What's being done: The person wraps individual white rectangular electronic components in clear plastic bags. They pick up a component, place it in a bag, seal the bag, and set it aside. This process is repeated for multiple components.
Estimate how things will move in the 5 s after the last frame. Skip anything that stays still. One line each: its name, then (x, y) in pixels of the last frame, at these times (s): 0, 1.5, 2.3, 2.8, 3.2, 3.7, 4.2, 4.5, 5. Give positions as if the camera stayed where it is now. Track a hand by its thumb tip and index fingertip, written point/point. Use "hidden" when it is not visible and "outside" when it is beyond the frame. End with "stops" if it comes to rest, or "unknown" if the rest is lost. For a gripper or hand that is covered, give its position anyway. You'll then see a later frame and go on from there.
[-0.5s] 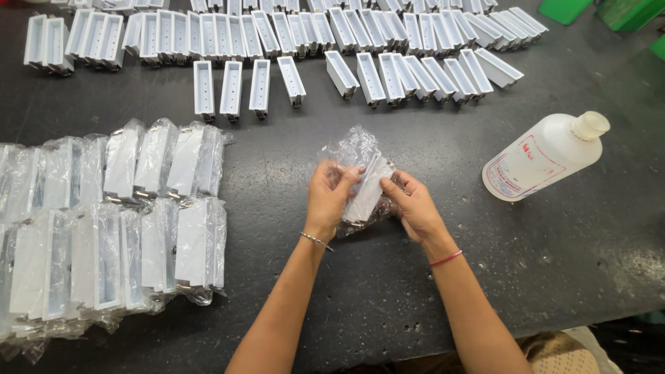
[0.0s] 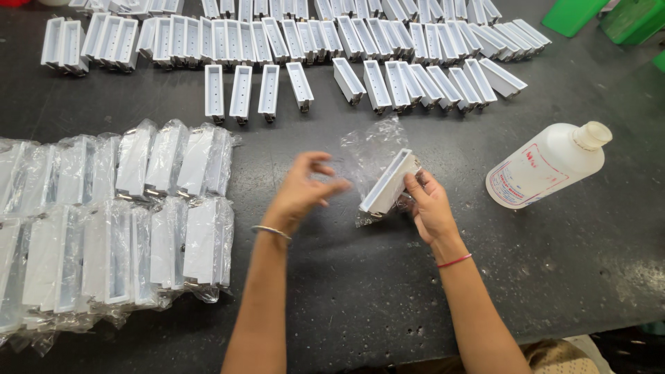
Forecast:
white rectangular component: (390, 183) (366, 215) (372, 190) (366, 201) (367, 206) (373, 196) (381, 195) (371, 187) (369, 186)
clear plastic bag: (378, 164) (371, 197) (382, 185) (380, 184) (382, 188) (384, 189) (392, 188) (387, 181) (391, 178)
left hand: (347, 182)/(328, 158) (373, 188)/(350, 159) (382, 190)/(372, 168) (381, 186)/(373, 175) (382, 196)/(369, 187) (386, 200)/(372, 179) (391, 194)/(377, 176) (378, 189)/(364, 170) (377, 187)/(363, 172)
right hand: (407, 176)/(400, 166) (385, 200)/(374, 186) (411, 175)/(408, 176) (422, 173)/(414, 166) (395, 194)/(386, 178) (397, 195)/(389, 179) (409, 190)/(396, 176) (408, 185)/(399, 169) (429, 172)/(436, 165)

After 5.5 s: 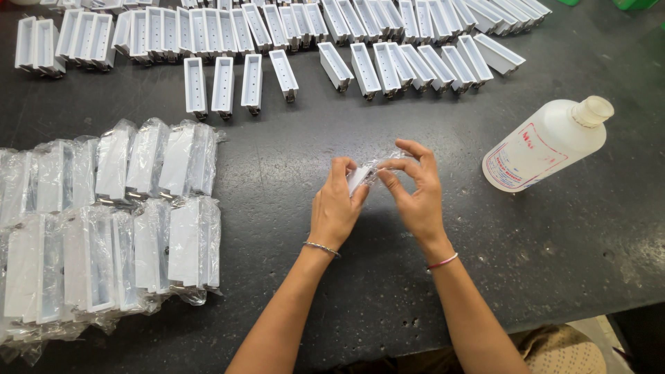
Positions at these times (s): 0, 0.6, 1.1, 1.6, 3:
white rectangular component: (356, 181) (347, 177) (359, 187) (363, 191) (375, 205)
clear plastic bag: (372, 170) (363, 166) (369, 182) (372, 185) (391, 194)
left hand: (365, 184)/(348, 166) (358, 173)/(344, 160) (366, 185)/(355, 166) (371, 192)/(358, 172) (381, 201)/(387, 177)
right hand: (376, 175)/(382, 164) (417, 157)/(406, 159) (389, 177)/(380, 159) (390, 181)/(381, 170) (390, 179)/(390, 177)

